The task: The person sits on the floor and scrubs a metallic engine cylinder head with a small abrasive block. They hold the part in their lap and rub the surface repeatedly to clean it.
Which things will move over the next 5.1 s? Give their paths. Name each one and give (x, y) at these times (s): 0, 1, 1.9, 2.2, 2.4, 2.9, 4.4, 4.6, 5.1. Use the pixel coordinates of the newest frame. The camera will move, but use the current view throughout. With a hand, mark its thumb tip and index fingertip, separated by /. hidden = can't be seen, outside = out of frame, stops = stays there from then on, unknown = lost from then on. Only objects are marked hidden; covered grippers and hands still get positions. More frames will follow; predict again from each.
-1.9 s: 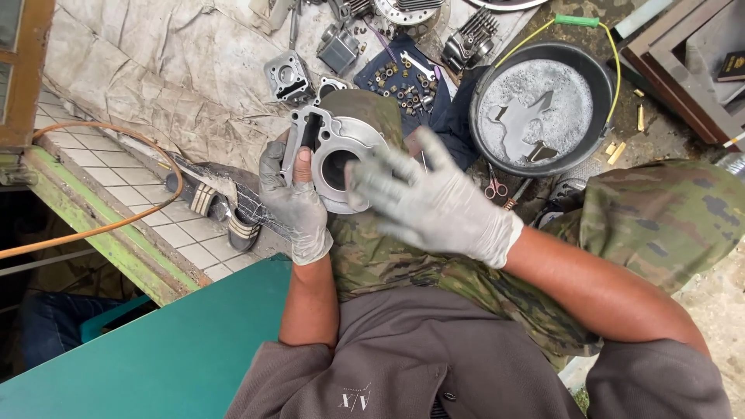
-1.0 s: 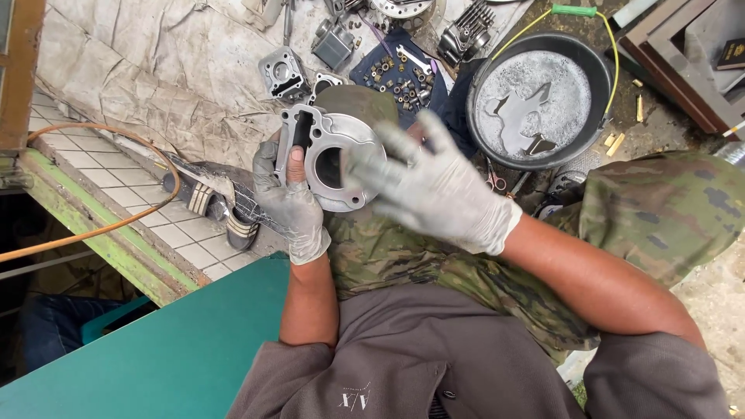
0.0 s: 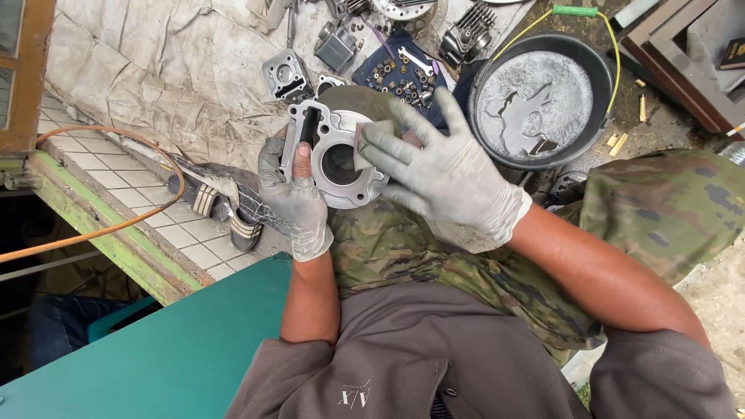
small grey abrasive pad: (369, 142) (358, 182) (366, 161) (355, 192) (368, 159) (351, 204) (369, 145) (357, 178) (364, 167)
right hand: (378, 193)/(357, 147) (374, 218)/(360, 175) (377, 201)/(361, 158) (372, 219)/(352, 182) (379, 201)/(352, 160) (370, 241)/(344, 183) (378, 201)/(361, 144) (375, 229)/(349, 172) (369, 217)/(355, 149)

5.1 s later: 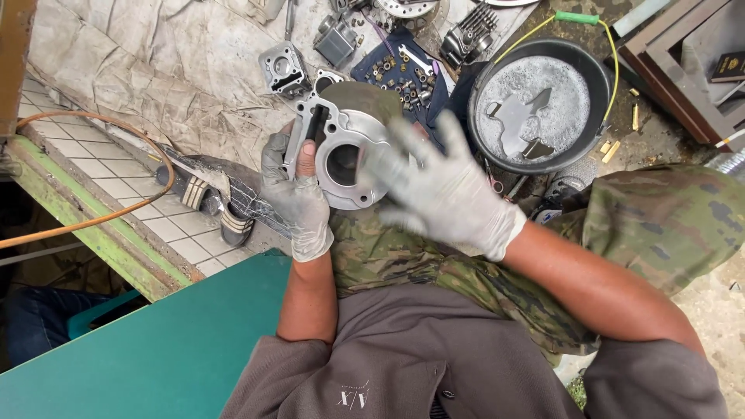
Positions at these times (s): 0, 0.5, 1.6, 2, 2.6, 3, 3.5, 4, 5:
small grey abrasive pad: (369, 166) (360, 184) (356, 193) (357, 187) (366, 171) (359, 182) (369, 164) (365, 157) (376, 139)
right hand: (373, 218)/(361, 148) (372, 229)/(356, 173) (367, 233)/(353, 181) (371, 236)/(357, 185) (373, 223)/(366, 171) (367, 234)/(354, 193) (372, 212)/(359, 167) (370, 226)/(358, 169) (371, 209)/(365, 142)

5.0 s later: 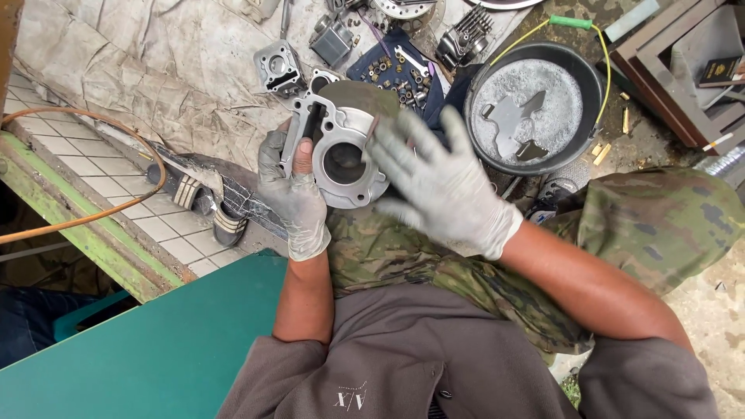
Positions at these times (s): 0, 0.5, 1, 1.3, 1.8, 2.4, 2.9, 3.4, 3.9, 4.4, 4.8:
silver engine cylinder block: (338, 151) (336, 151) (338, 151) (336, 152) (336, 150) (333, 150) (335, 151) (341, 147) (431, 138) (506, 196) (502, 186)
small grey abrasive pad: (376, 139) (359, 166) (351, 192) (351, 189) (373, 139) (368, 151) (356, 177) (366, 164) (445, 182) (504, 211) (518, 210)
left hand: (302, 141)/(286, 125) (304, 141)/(287, 126) (303, 143)/(287, 126) (301, 143)/(283, 127) (302, 143)/(285, 129) (302, 146)/(281, 132) (303, 144)/(285, 130) (303, 130)/(287, 114) (409, 112)/(406, 87) (525, 166)/(535, 146) (518, 155)/(525, 137)
right hand: (370, 208)/(364, 142) (369, 228)/(349, 175) (366, 228)/(351, 170) (364, 229)/(349, 171) (370, 209)/(353, 154) (375, 220)/(355, 162) (370, 227)/(346, 187) (391, 174)/(359, 166) (452, 204)/(439, 179) (484, 238)/(500, 220) (495, 244)/(517, 208)

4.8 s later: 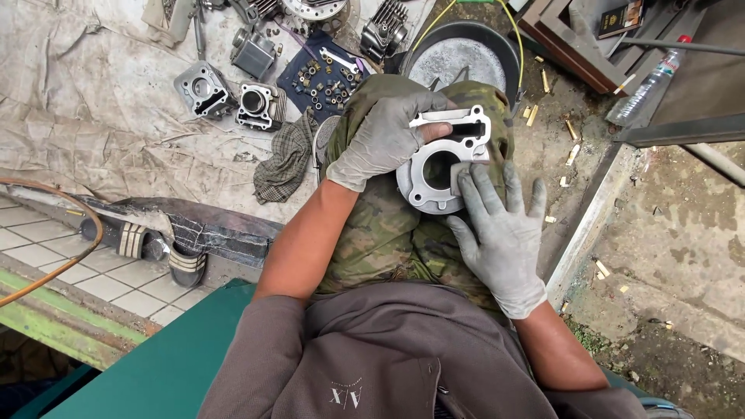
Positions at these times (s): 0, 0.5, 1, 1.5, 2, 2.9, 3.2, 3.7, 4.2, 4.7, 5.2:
small grey abrasive pad: (463, 179) (466, 180) (458, 164) (444, 162) (458, 131) (455, 139) (461, 179) (450, 175) (459, 137) (451, 132) (459, 146)
left hand: (451, 126)/(454, 108) (443, 231)/(444, 122) (441, 218)/(447, 127) (447, 213)/(445, 122) (448, 209)/(445, 117) (446, 217)/(444, 120) (449, 210)/(442, 125) (450, 205)/(443, 123) (449, 211)/(445, 124) (452, 216)/(445, 114) (452, 216)/(445, 118)
right hand: (450, 217)/(462, 177) (439, 228)/(460, 176) (438, 217)/(453, 161) (429, 215)/(443, 163) (436, 186)/(457, 135) (434, 195)/(455, 143) (440, 224)/(458, 174) (432, 224)/(448, 172) (439, 190)/(462, 139) (436, 190)/(456, 136) (438, 197)/(462, 145)

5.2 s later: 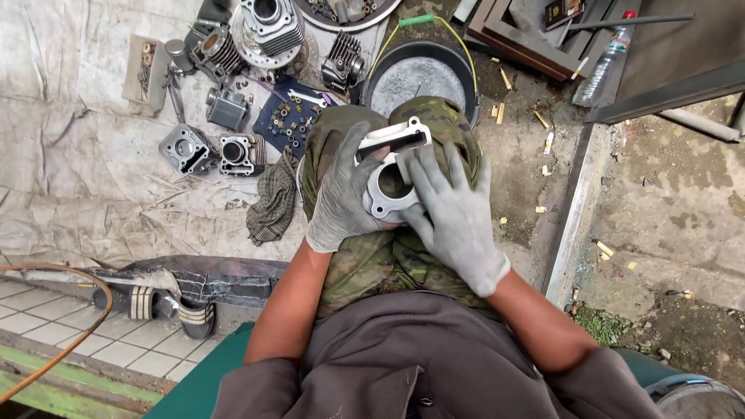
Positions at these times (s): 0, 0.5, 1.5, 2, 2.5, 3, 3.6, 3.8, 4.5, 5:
small grey abrasive pad: (410, 165) (407, 193) (410, 198) (415, 171) (409, 146) (409, 177) (416, 182) (409, 167) (414, 169) (409, 145)
right hand: (401, 216)/(413, 164) (403, 240)/(410, 189) (405, 245)/(412, 195) (407, 223)/(416, 171) (402, 203)/(414, 151) (404, 219)/(411, 170) (405, 229)/(412, 178) (401, 213)/(410, 159) (400, 216)/(415, 167) (398, 203)/(412, 149)

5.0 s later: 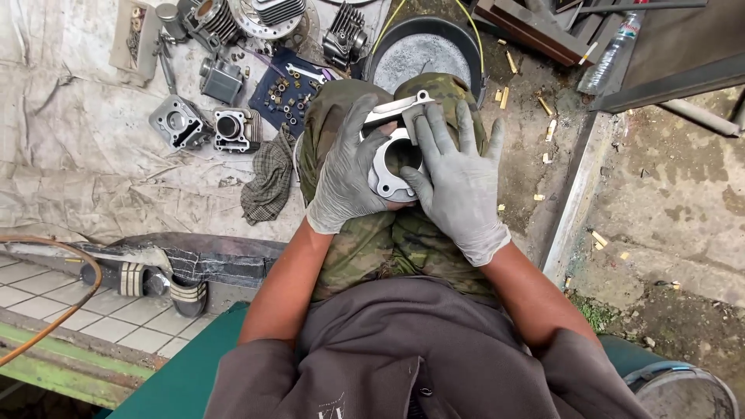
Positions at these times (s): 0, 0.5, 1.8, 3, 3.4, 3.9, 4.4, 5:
small grey abrasive pad: (417, 121) (410, 124) (416, 166) (420, 101) (428, 112) (419, 123) (428, 159) (430, 141)
left hand: (422, 210)/(399, 120) (418, 209)/(397, 126) (416, 210)/(397, 124) (421, 208)/(401, 128) (420, 205)/(400, 121) (419, 206)/(397, 117) (415, 208)/(385, 105) (418, 205)/(397, 122)
right hand: (402, 182)/(420, 125) (394, 181)/(412, 125) (401, 208)/(417, 156) (400, 159)/(418, 100) (407, 174)/(428, 110) (403, 187)/(418, 130) (405, 205)/(426, 152) (402, 193)/(429, 143)

